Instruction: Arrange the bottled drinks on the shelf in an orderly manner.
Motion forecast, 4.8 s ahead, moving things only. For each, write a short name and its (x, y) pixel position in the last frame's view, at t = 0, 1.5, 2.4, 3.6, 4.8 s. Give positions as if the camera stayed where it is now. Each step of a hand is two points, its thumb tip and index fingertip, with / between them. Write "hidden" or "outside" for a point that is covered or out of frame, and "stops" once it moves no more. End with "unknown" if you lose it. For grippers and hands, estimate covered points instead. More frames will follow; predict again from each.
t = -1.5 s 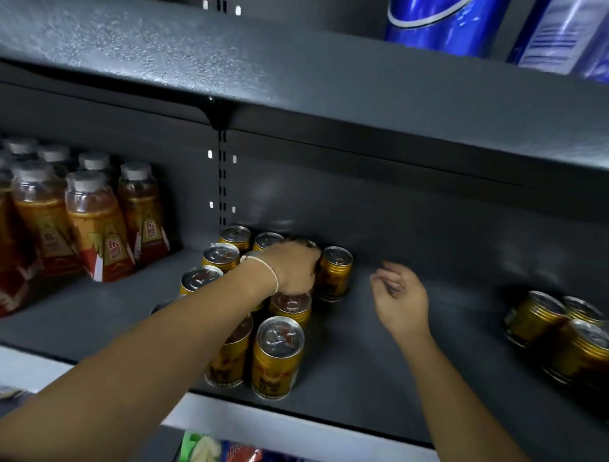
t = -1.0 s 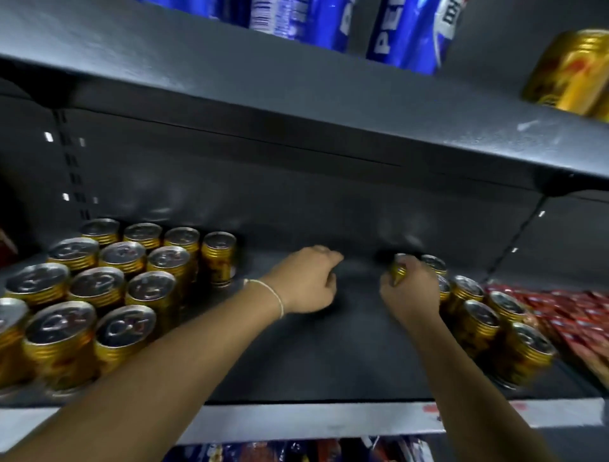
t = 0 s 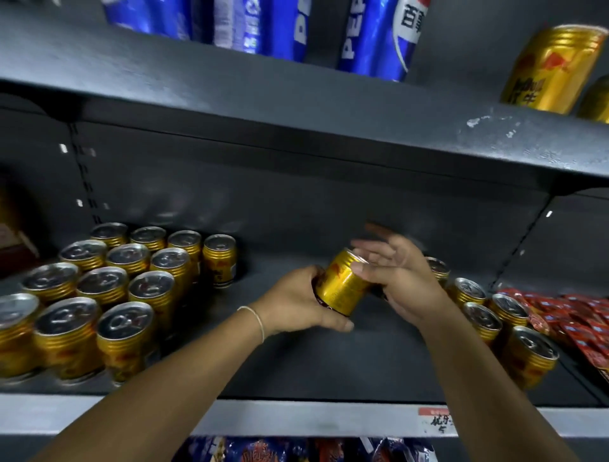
gold Red Bull can: (343, 282) (217, 278) (213, 274) stops
gold Red Bull can: (481, 322) (481, 322) (481, 322) (459, 339) (234, 319)
left hand: (353, 326)/(337, 291) (184, 279)/(198, 253) (178, 281)/(195, 254) (431, 355)/(433, 334) (164, 289)/(180, 279)
right hand: (347, 271)/(360, 233) (211, 299)/(223, 266) (218, 298)/(234, 272) (460, 319)/(476, 314) (214, 325)/(237, 297)

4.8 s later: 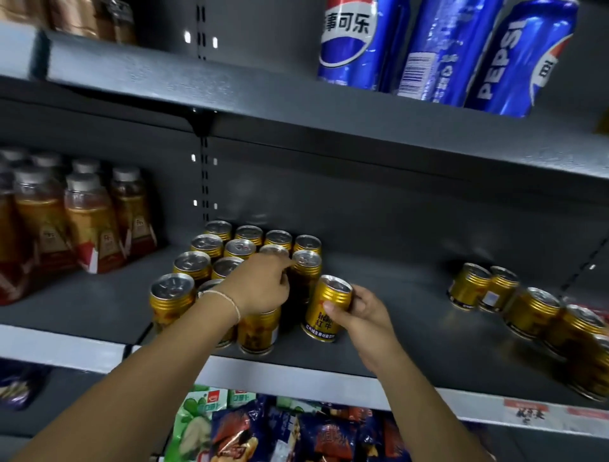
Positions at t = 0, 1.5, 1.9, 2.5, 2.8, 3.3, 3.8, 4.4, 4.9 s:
gold Red Bull can: (327, 309) (309, 299) (306, 290) stops
gold Red Bull can: (593, 367) (593, 367) (593, 367) (582, 362) (554, 353) (430, 322) (321, 327) (304, 326) (303, 326)
left hand: (285, 277)/(292, 270) (298, 286)/(304, 270) (465, 338)/(472, 321) (589, 385)/(599, 357) (585, 389)/(571, 343) (463, 363)/(447, 318) (290, 279)/(290, 270) (292, 290)/(287, 271) (294, 290)/(296, 268)
right hand: (323, 310)/(336, 288) (368, 307)/(362, 299) (517, 347)/(522, 332) (594, 360)/outside (583, 346)/(586, 337) (438, 318)/(441, 308) (311, 339)/(334, 306) (285, 343)/(312, 306) (289, 341)/(310, 302)

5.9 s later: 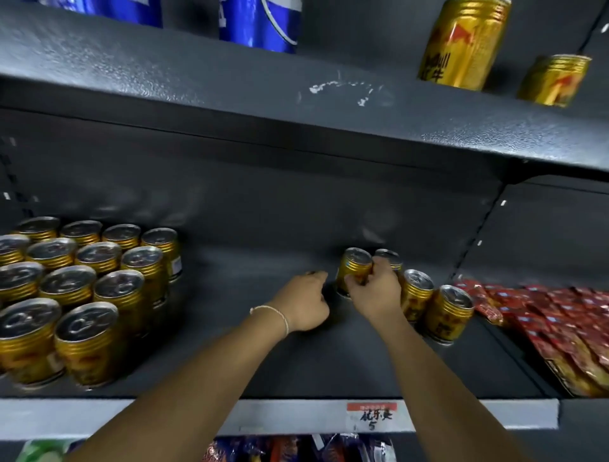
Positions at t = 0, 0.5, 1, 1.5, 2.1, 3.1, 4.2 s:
gold Red Bull can: (354, 271) (341, 274) (277, 250) (206, 257) (201, 253) stops
gold Red Bull can: (388, 260) (388, 260) (388, 260) (388, 260) (388, 260) (388, 260) (335, 269)
left hand: (318, 297)/(322, 277) (304, 286)/(306, 263) (282, 282)/(277, 265) (159, 248)/(167, 243) (163, 254)/(178, 239) (203, 240)/(217, 231) (332, 300)/(324, 271)
right hand: (349, 278)/(366, 265) (326, 271)/(355, 263) (260, 244)/(276, 246) (189, 263)/(205, 247) (188, 271)/(205, 249) (274, 243)/(283, 252) (339, 253)/(341, 228)

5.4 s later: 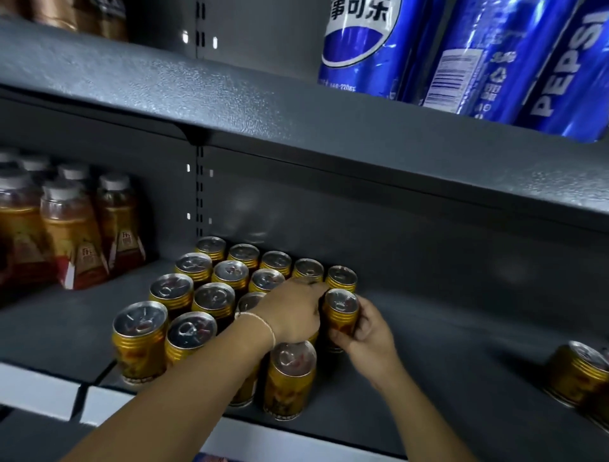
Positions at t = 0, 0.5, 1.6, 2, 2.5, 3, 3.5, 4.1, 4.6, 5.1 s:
gold Red Bull can: (340, 318) (340, 310) (342, 304) stops
gold Red Bull can: (575, 373) (575, 373) (575, 373) (580, 379) (539, 370) (423, 352) (341, 352) (342, 343) (342, 339) (342, 334)
gold Red Bull can: (601, 405) (601, 405) (601, 405) (601, 405) (601, 405) (601, 405) (601, 405) (601, 405) (601, 405) outside
left hand: (315, 306)/(325, 289) (319, 307)/(334, 285) (452, 342)/(459, 320) (523, 371)/(518, 351) (558, 417)/(524, 356) (416, 370)/(410, 333) (314, 337)/(323, 316) (318, 339)/(328, 313) (387, 342)/(383, 336) (600, 414)/(594, 374)
right hand: (329, 338)/(338, 298) (330, 332)/(347, 294) (520, 347)/(522, 317) (577, 374)/(569, 348) (526, 343)/(534, 311) (418, 360)/(415, 328) (322, 371)/(341, 336) (326, 362)/(345, 329) (396, 367)/(417, 337) outside

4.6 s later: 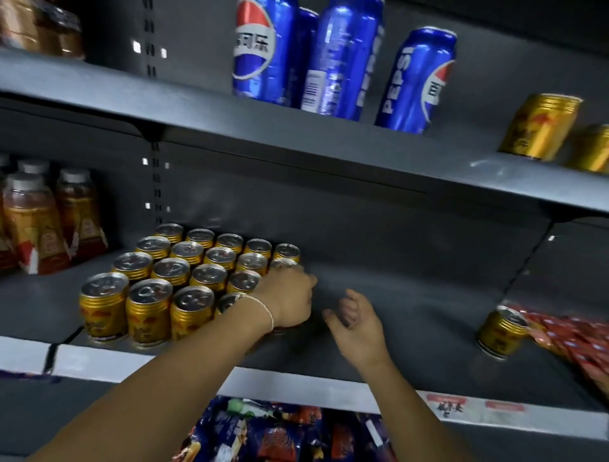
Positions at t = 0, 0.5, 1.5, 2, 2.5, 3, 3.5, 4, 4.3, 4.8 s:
gold Red Bull can: (501, 331) (499, 325) (388, 338) (287, 328) (278, 329) (272, 329) (273, 331) (280, 333) stops
left hand: (310, 291)/(309, 288) (463, 330)/(464, 305) (403, 300)/(392, 315) (257, 292)/(271, 286) (213, 310)/(230, 301) (177, 271)/(193, 259) (149, 257)/(152, 242) (98, 250)/(109, 245) (97, 259)/(105, 261) (94, 301)/(93, 270)
right hand: (323, 315)/(342, 292) (489, 332)/(509, 313) (394, 332)/(393, 318) (272, 337)/(291, 308) (259, 342)/(283, 307) (281, 292)/(304, 283) (281, 285)/(290, 277) (282, 295)/(289, 286) (290, 296)/(289, 287) (290, 295)/(288, 286)

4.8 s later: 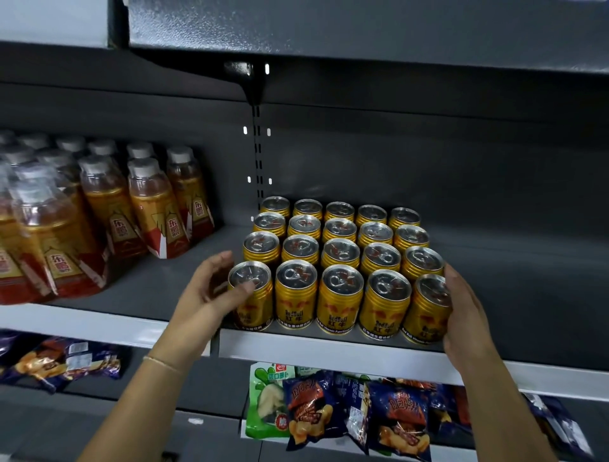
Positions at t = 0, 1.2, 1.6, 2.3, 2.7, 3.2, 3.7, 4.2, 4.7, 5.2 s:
gold Red Bull can: (251, 295) (251, 290) (250, 292) (250, 292) (250, 292) (253, 286) (254, 283) (252, 289) stops
left hand: (251, 287)/(236, 254) (239, 234)/(266, 237) (245, 203)/(264, 215) (250, 197)/(273, 213) (248, 199)/(258, 209) (281, 315)/(240, 235) (286, 312)/(240, 236) (238, 288)/(222, 255) (135, 270)/(130, 230) (140, 278)/(130, 233)
right hand: (445, 270)/(432, 258) (445, 265)/(422, 261) (457, 226)/(430, 233) (441, 212)/(400, 225) (438, 209)/(420, 222) (385, 323)/(456, 252) (372, 325)/(450, 259) (334, 311)/(336, 288) (157, 290)/(172, 262) (146, 246)/(169, 229)

